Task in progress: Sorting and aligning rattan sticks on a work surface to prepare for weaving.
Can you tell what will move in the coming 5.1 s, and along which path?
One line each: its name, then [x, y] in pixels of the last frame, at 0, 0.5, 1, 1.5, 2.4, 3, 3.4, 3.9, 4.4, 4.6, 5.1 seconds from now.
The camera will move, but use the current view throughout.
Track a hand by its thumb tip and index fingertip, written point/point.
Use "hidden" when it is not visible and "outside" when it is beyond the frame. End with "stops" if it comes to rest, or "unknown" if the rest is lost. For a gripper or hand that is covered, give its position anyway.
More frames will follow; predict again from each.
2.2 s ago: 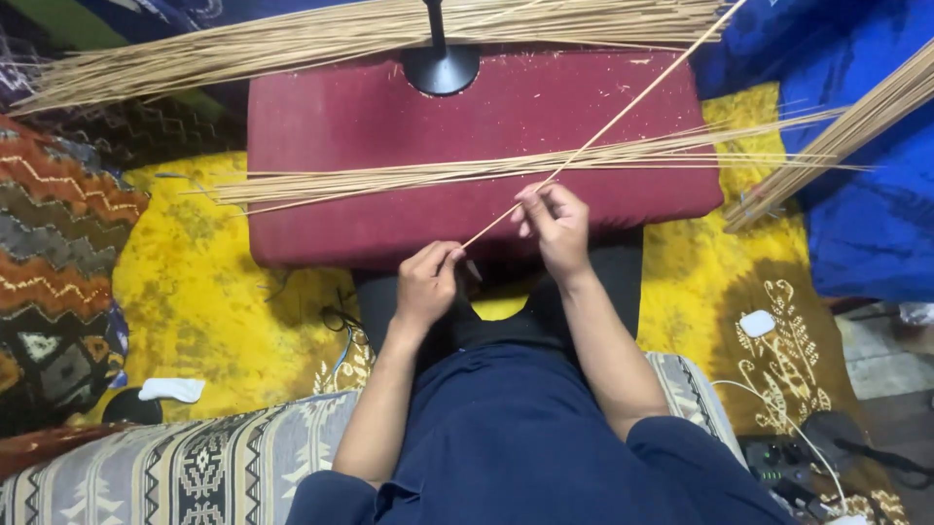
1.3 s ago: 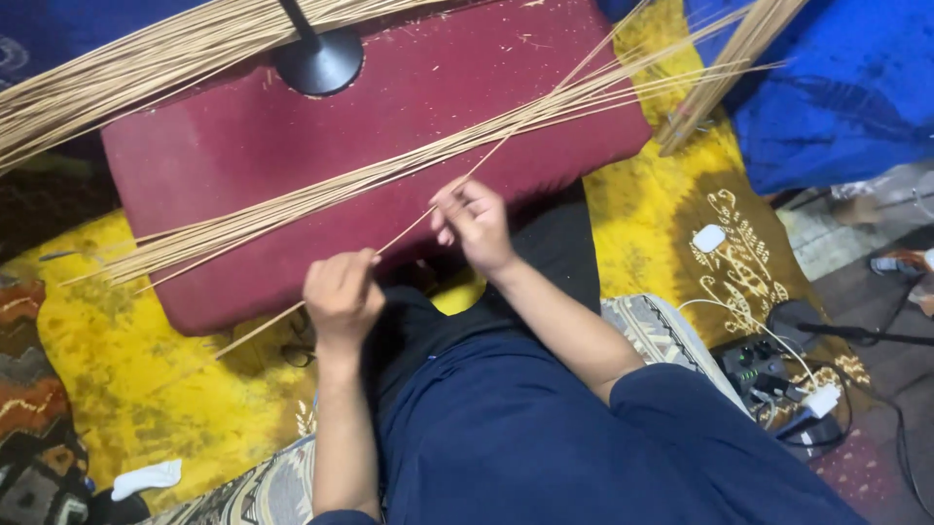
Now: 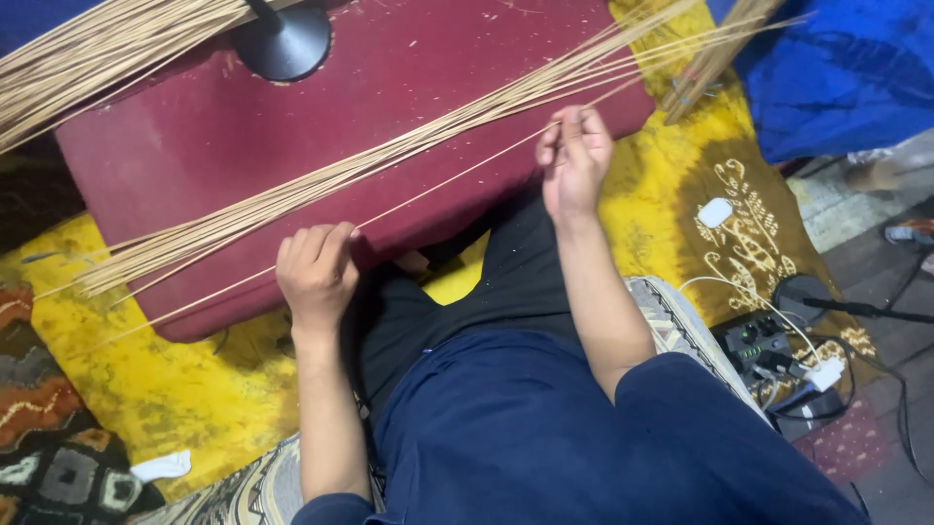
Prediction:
single thin rattan stick: [391, 210] [424, 171] hidden hidden hidden hidden hidden hidden hidden hidden hidden
small bundle of rattan sticks: [416, 141] [416, 141] [377, 167] [363, 179] [392, 170] [417, 159] [411, 171] [404, 177] [396, 180] [404, 177] [417, 190]
left hand: [348, 225]/[351, 229] [277, 243]/[275, 216] [219, 243]/[206, 226] [18, 320]/[46, 276] [99, 269]/[104, 267] [257, 216]/[199, 181] [324, 216]/[319, 190] [309, 223]/[305, 206] [312, 224]/[308, 210] [314, 224]/[307, 215] [310, 233]/[307, 227]
right hand: [577, 108]/[562, 114] [677, 99]/[677, 80] [550, 122]/[552, 124] [449, 172]/[431, 140] [438, 164]/[409, 155] [427, 156]/[414, 150] [421, 171]/[408, 155] [448, 155]/[446, 149] [450, 160]/[442, 147] [452, 165]/[444, 150] [445, 189]/[445, 175]

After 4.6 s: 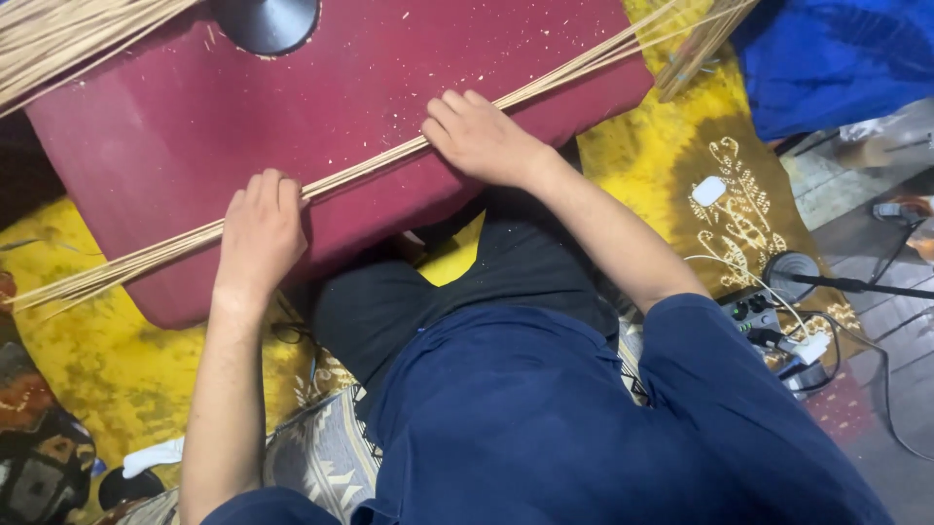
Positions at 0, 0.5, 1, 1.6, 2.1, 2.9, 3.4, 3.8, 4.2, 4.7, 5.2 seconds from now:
small bundle of rattan sticks: [394, 153] [405, 169] [398, 176] [254, 23] outside outside outside [210, 48] [218, 66] [201, 39] [223, 27]
left hand: [300, 202]/[293, 193] [296, 212]/[293, 205] [291, 213]/[283, 210] [233, 66]/[199, 65] outside/[364, 12] [246, 33]/[312, 61] [309, 47]/[336, 101] [270, 59]/[302, 119] [275, 64]/[299, 124] [294, 64]/[312, 127] [315, 66]/[332, 133]
right hand: [444, 139]/[435, 124] [437, 165]/[437, 151] [458, 161]/[442, 150] [373, 150]/[368, 76] [319, 172]/[304, 131] [317, 163]/[298, 107] [328, 165]/[303, 103] [377, 166]/[335, 97] [481, 45]/outside [499, 67]/[484, 18] [467, 134]/[436, 92]

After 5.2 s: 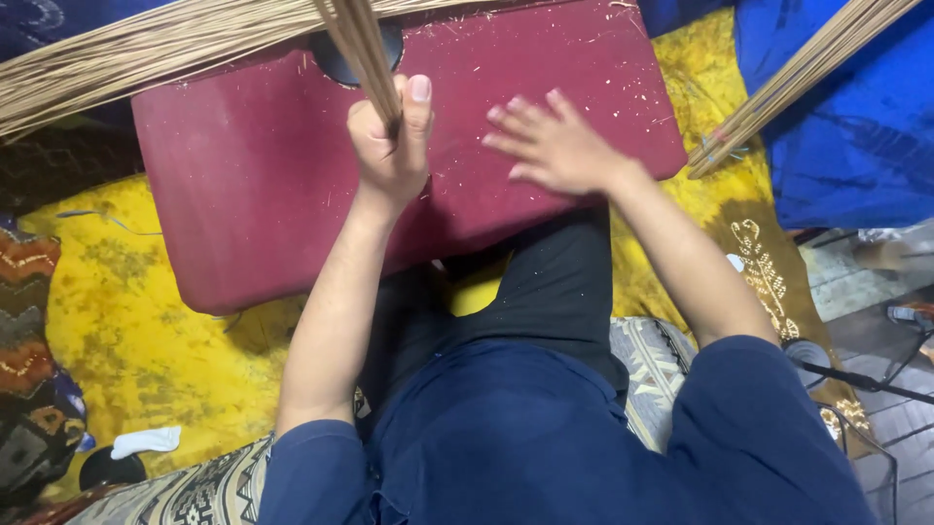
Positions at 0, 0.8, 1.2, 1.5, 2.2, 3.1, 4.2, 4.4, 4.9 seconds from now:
small bundle of rattan sticks: [362, 51] [389, 50] [385, 51] [404, 60] [562, 47] [568, 157] [475, 177] [467, 177] [446, 180]
left hand: [420, 88]/[419, 141] [437, 86]/[431, 137] [436, 87]/[426, 141] [442, 90]/[435, 144] [496, 134]/[498, 140] [322, 223]/[318, 211] [202, 236]/[190, 263] [205, 234]/[191, 257] [218, 235]/[192, 241]
right hand: [511, 174]/[489, 137] [485, 180]/[467, 138] [594, 104]/[619, 54] [475, 187]/[477, 104] [483, 62]/[487, 86] [535, 133]/[509, 165] [644, 102]/[621, 131] stops

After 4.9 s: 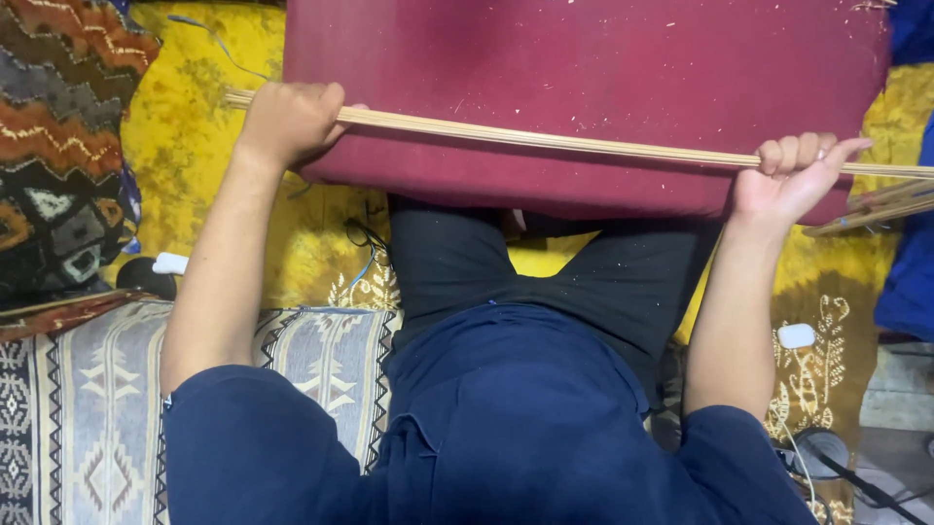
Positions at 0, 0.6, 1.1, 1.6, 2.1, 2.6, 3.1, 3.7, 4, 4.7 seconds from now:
small bundle of rattan sticks: [606, 147] [605, 144] [548, 145] [579, 159] [584, 137] [589, 132] [588, 130] [589, 137] [605, 137] [606, 148]
left hand: [346, 107]/[321, 104] [353, 126]/[296, 117] [274, 160]/[223, 160] [311, 147]/[248, 146] [341, 130]/[287, 112] [489, 121]/[462, 104] [454, 116]/[465, 107] [465, 123]/[471, 118] [467, 126]/[475, 121] [469, 140]/[475, 131]
right hand: [870, 149]/[824, 166] [839, 130]/[813, 113] [710, 165]/[715, 159] [611, 167]/[604, 133] [663, 137]/[680, 142] [654, 134]/[668, 138] [653, 140]/[634, 131] [648, 142]/[634, 139] [657, 145]/[636, 136] [644, 156]/[644, 147]

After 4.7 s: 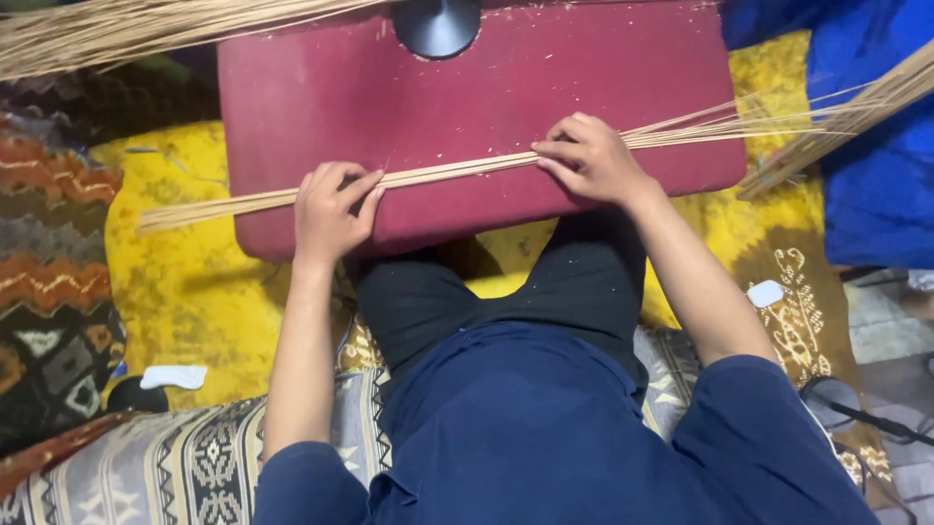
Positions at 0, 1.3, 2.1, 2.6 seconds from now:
small bundle of rattan sticks: [504, 162] [563, 145] stops
left hand: [381, 187]/[384, 177] outside outside outside
right hand: [540, 160]/[538, 152] [724, 16]/[724, 18] [737, 110]/[740, 105] [732, 74]/[741, 64]

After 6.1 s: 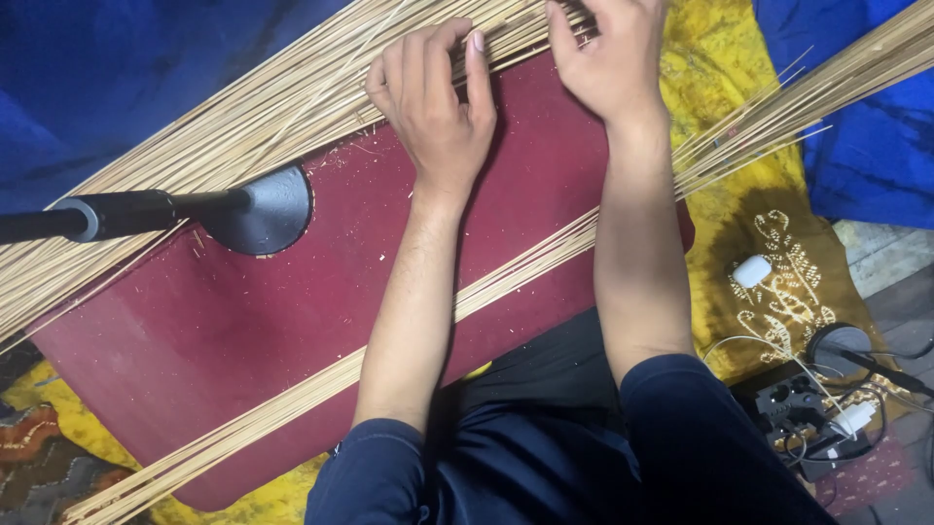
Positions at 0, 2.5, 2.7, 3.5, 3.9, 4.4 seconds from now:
left hand: [476, 35]/[467, 24] [483, 40]/[480, 32] stops

